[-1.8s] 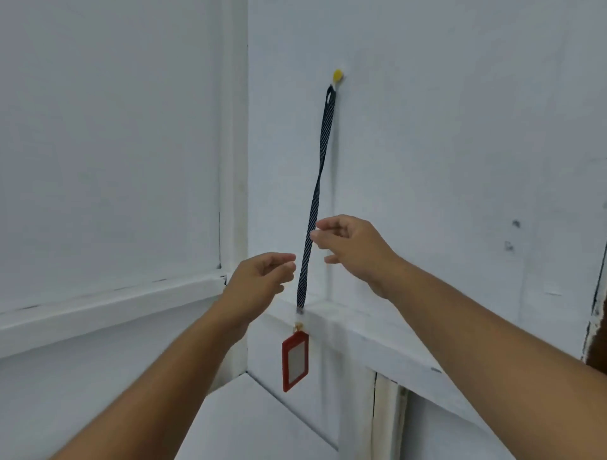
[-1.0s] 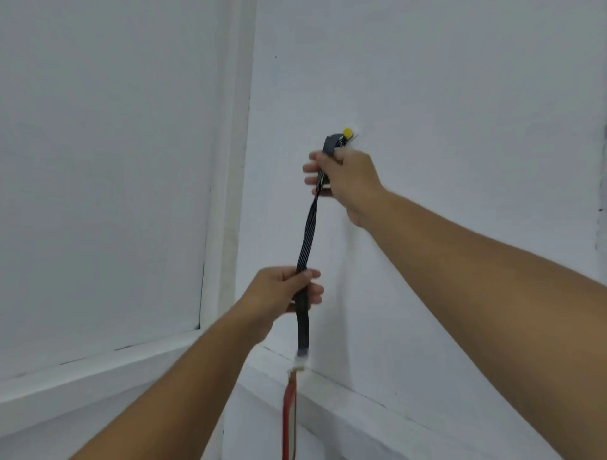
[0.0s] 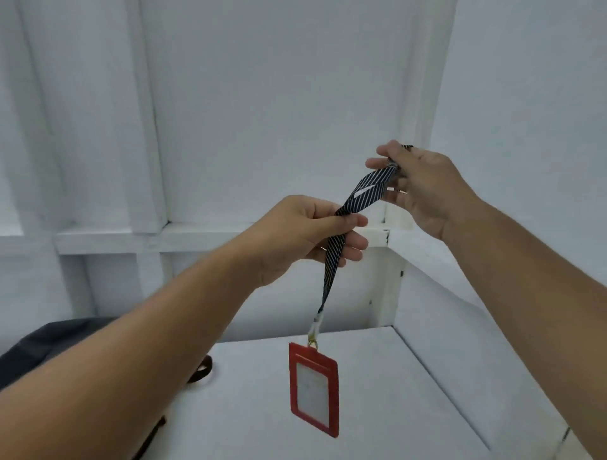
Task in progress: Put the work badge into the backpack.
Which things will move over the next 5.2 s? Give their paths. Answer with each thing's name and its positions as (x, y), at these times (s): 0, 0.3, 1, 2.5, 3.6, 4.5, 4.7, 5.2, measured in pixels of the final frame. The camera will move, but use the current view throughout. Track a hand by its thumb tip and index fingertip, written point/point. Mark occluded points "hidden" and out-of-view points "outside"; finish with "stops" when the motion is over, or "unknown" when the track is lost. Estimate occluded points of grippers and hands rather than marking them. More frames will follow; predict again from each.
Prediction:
red work badge with striped lanyard: (314, 390) (235, 399) (35, 450) (69, 294) (26, 393) outside (8, 355) (37, 359)
left hand: (354, 222)/(362, 228) (203, 249)/(221, 258) outside/(9, 323) outside outside outside outside outside
right hand: (388, 142)/(377, 155) (248, 265)/(228, 284) outside outside outside outside outside outside

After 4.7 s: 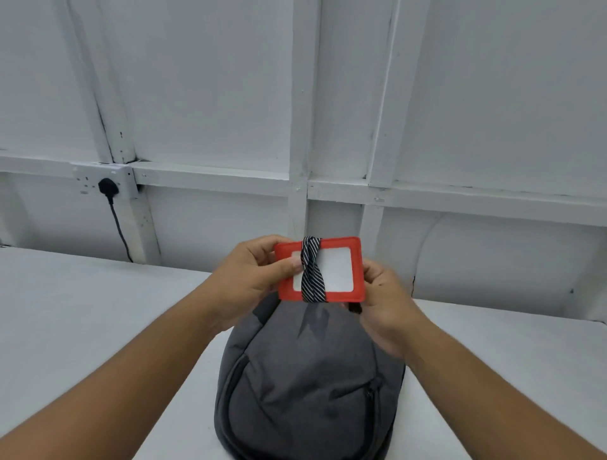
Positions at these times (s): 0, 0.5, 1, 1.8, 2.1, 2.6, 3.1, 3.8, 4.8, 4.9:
red work badge with striped lanyard: (320, 270) (330, 278) (324, 308) (296, 319) (278, 303) (327, 335) hidden hidden hidden hidden
dark grey backpack: (311, 365) (311, 365) (311, 365) (314, 370) (314, 369) (310, 349) (312, 358) (311, 363) stops
left hand: (299, 262)/(308, 254) (314, 291)/(311, 281) (311, 298)/(313, 287) (283, 312)/(284, 315) (264, 313)/(257, 308) (306, 350)/(320, 331) (342, 338)/(332, 338) (281, 438)/(288, 395) (301, 341)/(307, 306) (307, 311)/(312, 281)
right hand: (332, 269)/(319, 267) (343, 270)/(317, 269) (326, 299)/(315, 293) (318, 455)/(307, 432) (332, 324)/(333, 340) (341, 249)/(338, 270) (347, 281)/(345, 300) outside/(314, 431) (329, 336)/(329, 323) (331, 305)/(332, 290)

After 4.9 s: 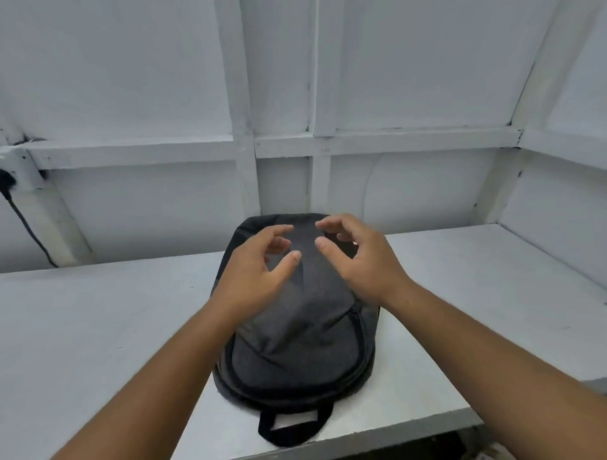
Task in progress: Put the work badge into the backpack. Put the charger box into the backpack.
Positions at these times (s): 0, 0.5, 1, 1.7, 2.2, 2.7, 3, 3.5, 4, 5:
left hand: (297, 252)/(293, 226) (287, 251)/(283, 231) (303, 247)/(299, 232) (399, 232)/(397, 221) (592, 241)/(600, 230) unknown
right hand: (319, 240)/(316, 228) (316, 246)/(312, 235) (338, 245)/(332, 235) (425, 224)/(419, 218) outside unknown

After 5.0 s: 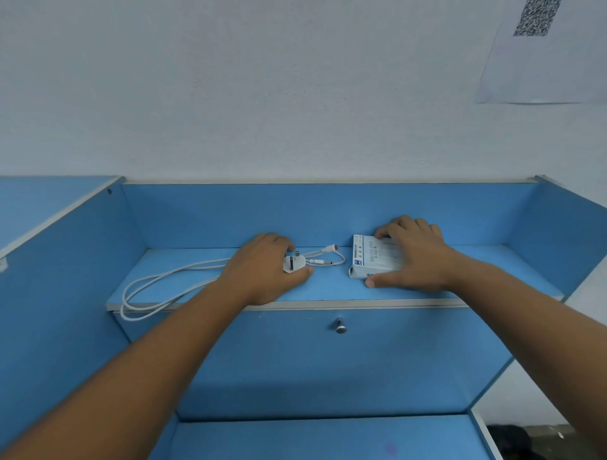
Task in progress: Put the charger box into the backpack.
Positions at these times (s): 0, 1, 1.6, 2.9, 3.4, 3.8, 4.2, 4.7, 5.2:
white and light blue charger box: (387, 258) (391, 253) (424, 249) (576, 320) hidden hidden hidden hidden hidden
white charging cable: (194, 280) (165, 293) (295, 341) (433, 373) hidden hidden hidden hidden hidden
white three-pin plug adapter: (294, 263) (282, 241) (283, 218) (463, 255) hidden hidden hidden hidden hidden
left hand: (311, 266)/(294, 251) (303, 238)/(283, 251) (284, 182)/(312, 216) (469, 218)/(494, 262) unknown
right hand: (370, 282)/(375, 238) (368, 270)/(380, 234) (478, 199)/(408, 216) outside/(559, 261) unknown

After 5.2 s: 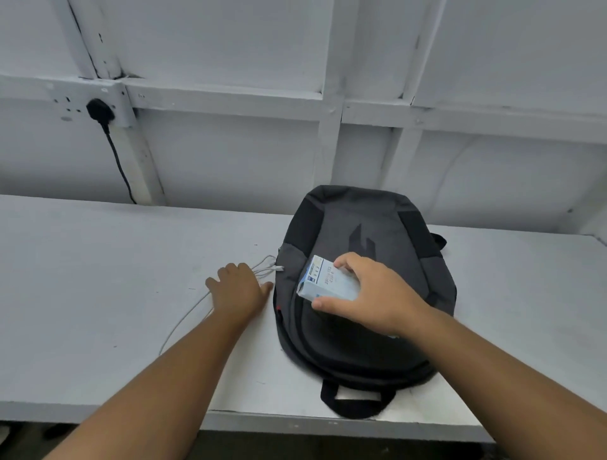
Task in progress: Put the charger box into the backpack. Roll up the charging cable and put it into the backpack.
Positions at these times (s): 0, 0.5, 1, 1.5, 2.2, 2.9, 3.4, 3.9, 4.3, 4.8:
dark grey backpack: (365, 285) (365, 285) (365, 285) (380, 288) (383, 273) (385, 273) (387, 278) (370, 279) (358, 274) (358, 274)
white and light blue charger box: (340, 287) (344, 305) (356, 313) (307, 288) (326, 272) hidden hidden hidden hidden hidden
white charging cable: (199, 304) (234, 323) (234, 323) (234, 323) (234, 323) (234, 323) (234, 323) (234, 323) (208, 331) (201, 326)
left hand: (269, 281)/(241, 277) (313, 279)/(314, 306) (320, 298)/(325, 314) (264, 279)/(273, 293) (312, 300)/(323, 274) (345, 260)/(337, 255) (329, 241)/(335, 229) (337, 333)/(340, 307) (224, 267)/(228, 260) (203, 255)/(209, 251)
right hand: (315, 304)/(332, 269) (324, 341)/(330, 281) (353, 344)/(355, 281) (385, 335)/(377, 331) (417, 149)/(411, 171) (426, 165)/(414, 181) (411, 260)/(405, 267) (370, 361)/(349, 332) (358, 338)/(350, 337) (343, 312)/(342, 317)

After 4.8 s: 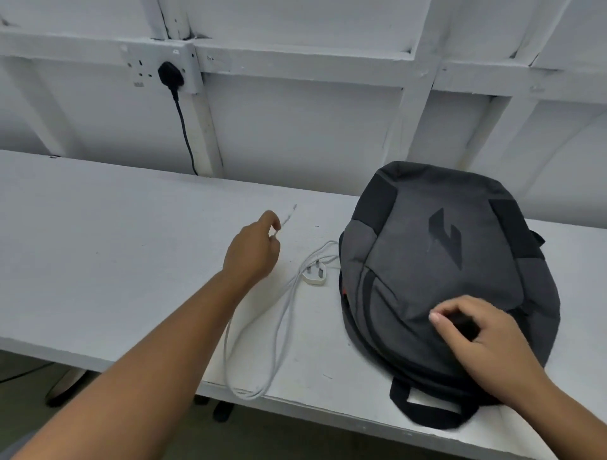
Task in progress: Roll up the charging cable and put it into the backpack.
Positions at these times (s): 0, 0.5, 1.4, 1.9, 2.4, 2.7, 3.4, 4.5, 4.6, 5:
white charging cable: (280, 318) (318, 335) (155, 310) (186, 276) (191, 171) outside (165, 125) (132, 104) (154, 104) hidden
left hand: (270, 235)/(276, 232) (268, 200)/(288, 201) (205, 95)/(239, 86) (250, 209)/(279, 255) (238, 117)/(271, 128) (261, 213)/(254, 256) (199, 72)/(236, 77) (218, 105)/(242, 124) (241, 153)/(250, 183) (224, 183)/(237, 229)
right hand: (430, 317)/(431, 324) (288, 254)/(284, 269) (236, 264)/(239, 296) (282, 195)/(274, 203) (225, 263)/(216, 273) (257, 241)/(272, 246) (240, 251)/(236, 275) (226, 256)/(221, 263) (235, 233)/(254, 245) (267, 174)/(256, 199)

